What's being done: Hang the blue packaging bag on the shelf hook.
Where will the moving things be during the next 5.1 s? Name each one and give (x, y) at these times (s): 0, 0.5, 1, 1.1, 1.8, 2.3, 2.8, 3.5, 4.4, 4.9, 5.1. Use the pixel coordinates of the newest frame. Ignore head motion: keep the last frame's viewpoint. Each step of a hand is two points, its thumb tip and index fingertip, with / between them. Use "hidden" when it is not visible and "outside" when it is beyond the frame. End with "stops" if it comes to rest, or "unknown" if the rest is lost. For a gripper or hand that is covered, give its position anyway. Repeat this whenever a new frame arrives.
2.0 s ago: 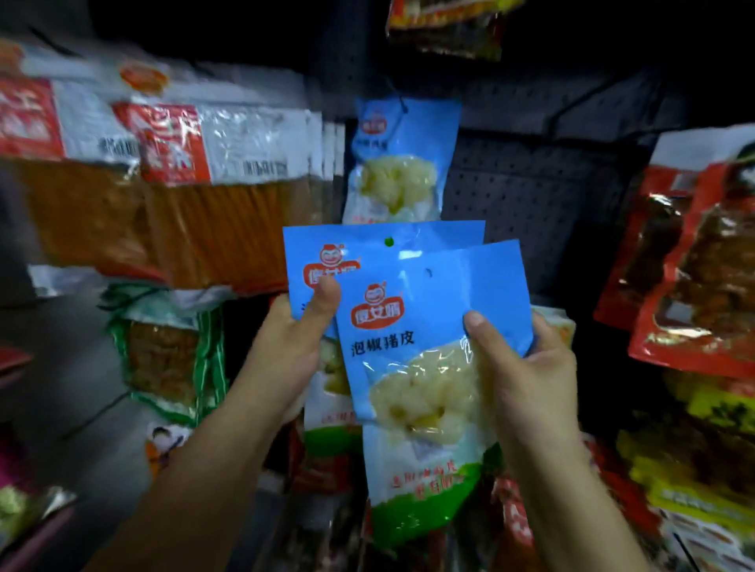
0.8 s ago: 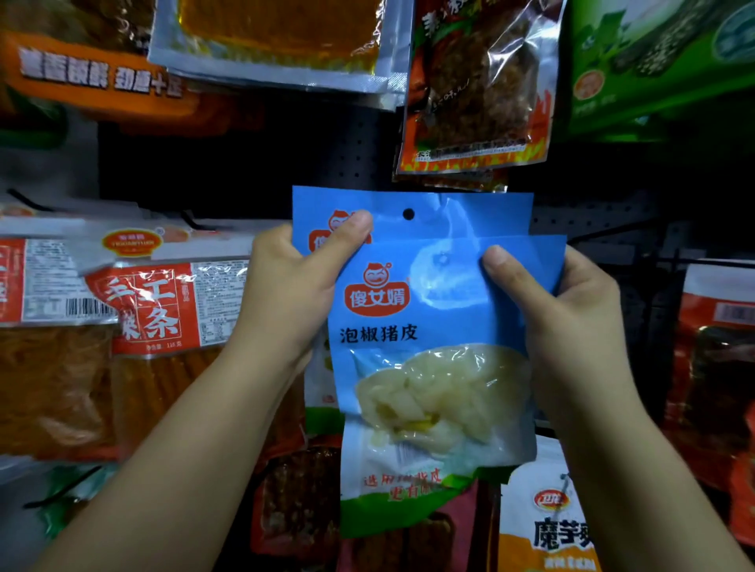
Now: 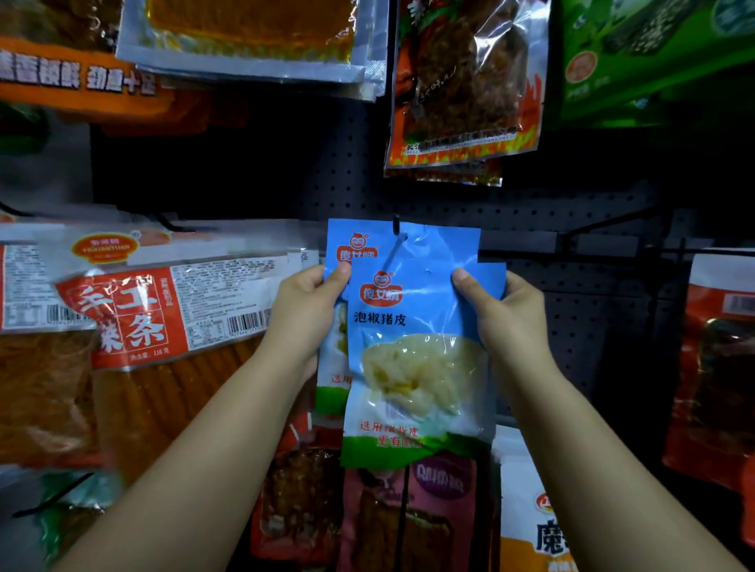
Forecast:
blue pork skin snack bag: (360, 313) (380, 299) (405, 285) (408, 279) hidden hidden hidden hidden hidden hidden hidden
blue pork skin snack bag: (419, 363) (427, 345) (444, 361) (453, 364) (410, 335) (400, 322) (408, 323) (403, 306) stops
left hand: (347, 263)/(364, 275) (361, 256)/(364, 270) (371, 271)/(364, 267) (386, 284)/(363, 267) (358, 255)/(351, 239) (354, 219)/(338, 208) (372, 239)/(354, 232) (380, 275)/(356, 257) (381, 324)/(368, 297) (372, 390)/(340, 346) (361, 447)/(360, 425)
right hand: (455, 271)/(457, 273) (449, 263)/(455, 273) (462, 286)/(470, 283) (467, 289)/(475, 285) (454, 234)/(471, 226) (442, 206)/(452, 198) (444, 256)/(444, 256) (439, 252)/(450, 270) (439, 299)/(448, 292) (441, 356)/(468, 338) (457, 425)/(458, 414)

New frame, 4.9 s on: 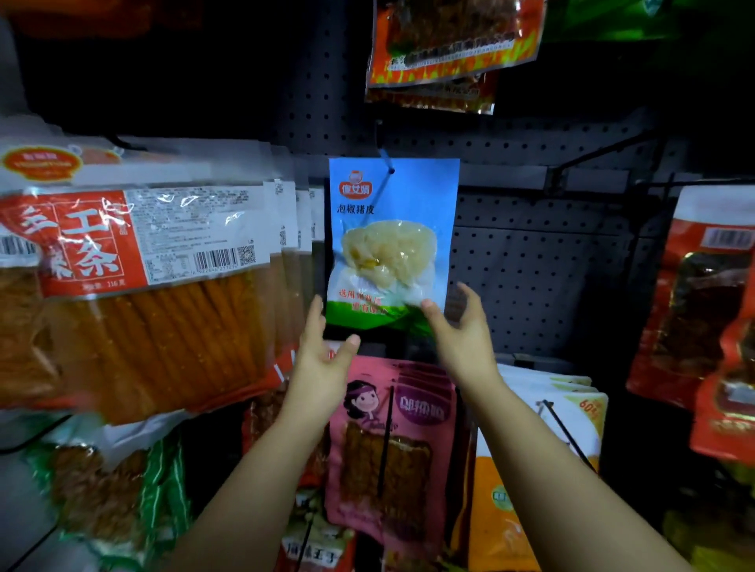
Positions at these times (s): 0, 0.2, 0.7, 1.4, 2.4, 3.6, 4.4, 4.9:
blue pork skin snack bag: hidden hidden outside outside outside outside (290, 509) (366, 369)
blue pork skin snack bag: hidden hidden outside outside outside outside (550, 509) (518, 311)
left hand: (355, 330)/(322, 288) (345, 384)/(343, 363) outside outside outside outside (252, 486)/(257, 441) (330, 272)/(338, 275)
right hand: (425, 297)/(452, 280) (440, 361)/(440, 351) outside outside outside outside (580, 495)/(590, 492) (526, 229)/(521, 247)

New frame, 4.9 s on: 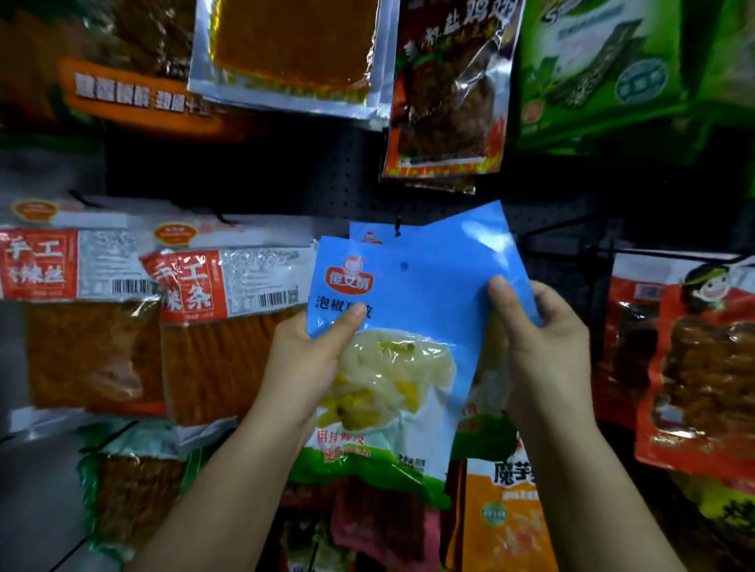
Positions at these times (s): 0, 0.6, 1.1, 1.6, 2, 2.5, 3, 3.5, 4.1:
blue pork skin snack bag: (387, 372) (408, 342) (394, 309) (389, 330) (383, 310) (395, 296) (397, 291) (382, 250) hidden
blue pork skin snack bag: (490, 336) (493, 291) (483, 284) (476, 294) (466, 317) (503, 332) (492, 338) (436, 323) (391, 326)
left hand: (365, 306)/(369, 308) (371, 212)/(353, 208) (361, 208)/(355, 201) (362, 227)/(351, 222) (371, 231)/(357, 223) (380, 234)/(364, 225) (377, 242)/(359, 224) (408, 278)/(402, 271) (351, 232)/(358, 232)
right hand: (489, 282)/(487, 293) (481, 226)/(499, 256) (475, 210)/(488, 243) (467, 229)/(480, 256) (475, 249)/(482, 281) (525, 269)/(529, 296) (528, 270)/(536, 297) (491, 262)/(484, 287) (439, 224)/(438, 229)

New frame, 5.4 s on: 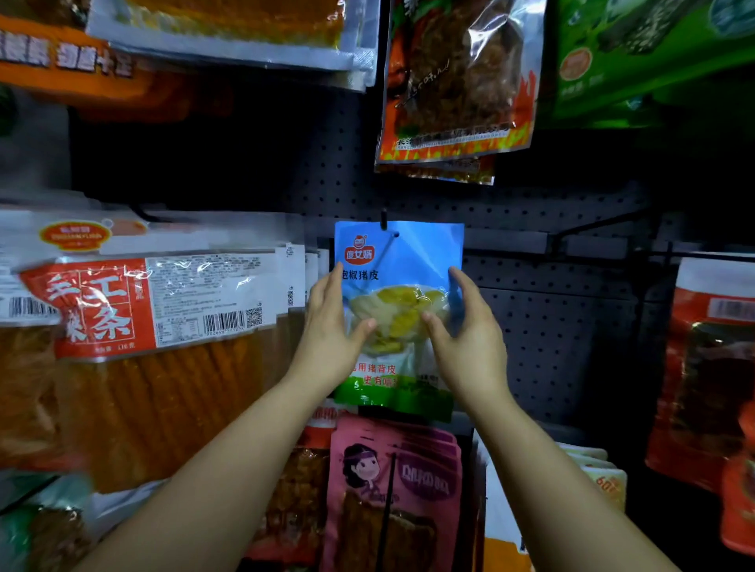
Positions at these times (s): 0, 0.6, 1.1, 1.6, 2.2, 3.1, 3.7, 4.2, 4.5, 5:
left hand: (378, 314)/(340, 255) (389, 321)/(340, 262) (373, 388)/(342, 322) outside outside outside outside outside outside outside
right hand: (427, 306)/(452, 261) (407, 325)/(450, 267) (437, 372)/(480, 333) outside unknown

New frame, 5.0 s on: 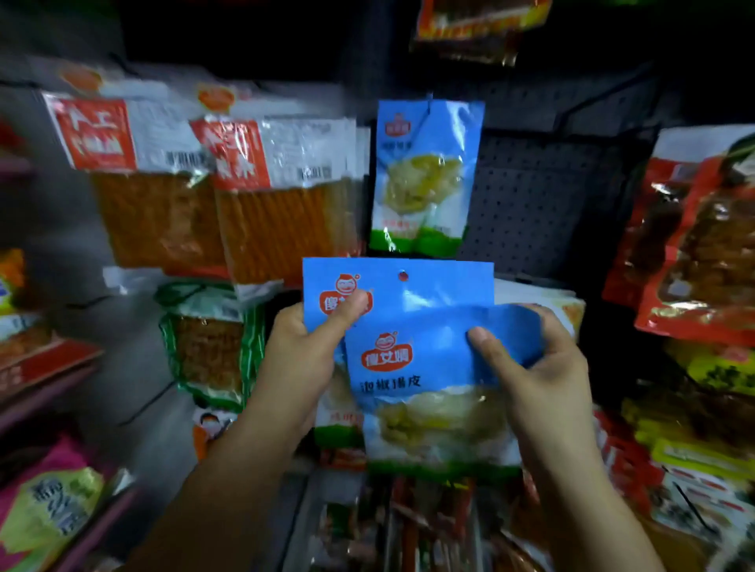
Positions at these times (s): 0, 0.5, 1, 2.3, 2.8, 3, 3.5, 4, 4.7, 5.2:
blue pork skin snack bag: (360, 348) (364, 216) (384, 159) (403, 172) (421, 155) (429, 141) (429, 141) hidden hidden hidden
blue pork skin snack bag: (439, 395) (444, 275) (456, 210) (451, 222) (455, 231) (454, 227) (422, 205) (418, 168) (420, 171) (423, 174)
left hand: (365, 297)/(376, 292) (381, 130)/(389, 138) (397, 68)/(397, 76) (404, 124)/(385, 117) (412, 145)/(385, 124) (423, 163)/(392, 134) (394, 116)/(395, 108) (388, 61)/(384, 54) (407, 167)/(358, 87) (411, 168)/(385, 110)
right hand: (472, 328)/(489, 317) (494, 174)/(493, 176) (500, 92)/(494, 125) (473, 139)/(473, 151) (491, 166)/(498, 158) (490, 161)/(487, 159) (477, 101)/(474, 122) (475, 43)/(474, 73) (452, 157)/(489, 99) (451, 160)/(468, 128)

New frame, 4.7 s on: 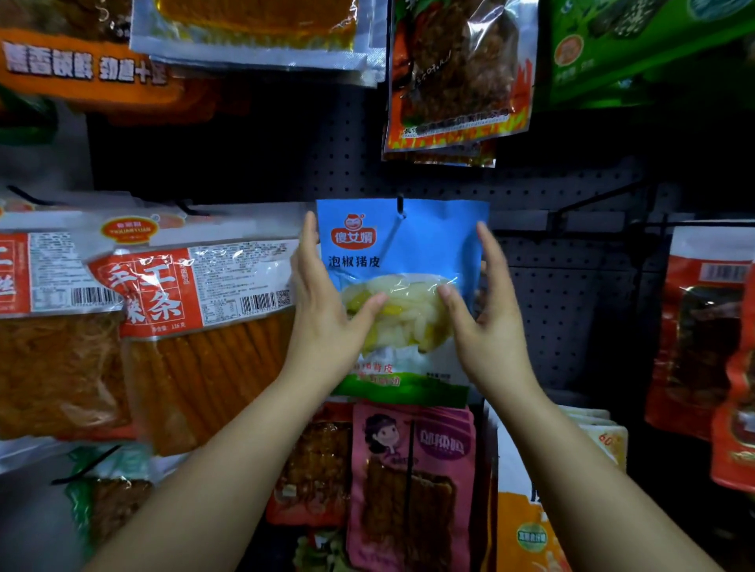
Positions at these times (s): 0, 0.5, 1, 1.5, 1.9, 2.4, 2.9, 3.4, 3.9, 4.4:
left hand: (384, 292)/(317, 210) (391, 285)/(357, 224) (400, 313)/(353, 249) (383, 324)/(347, 275) (382, 473)/(383, 451) outside outside outside outside outside
right hand: (438, 280)/(475, 217) (437, 273)/(453, 237) (419, 307)/(465, 258) (427, 337)/(467, 282) (512, 501)/(510, 486) outside outside outside outside outside

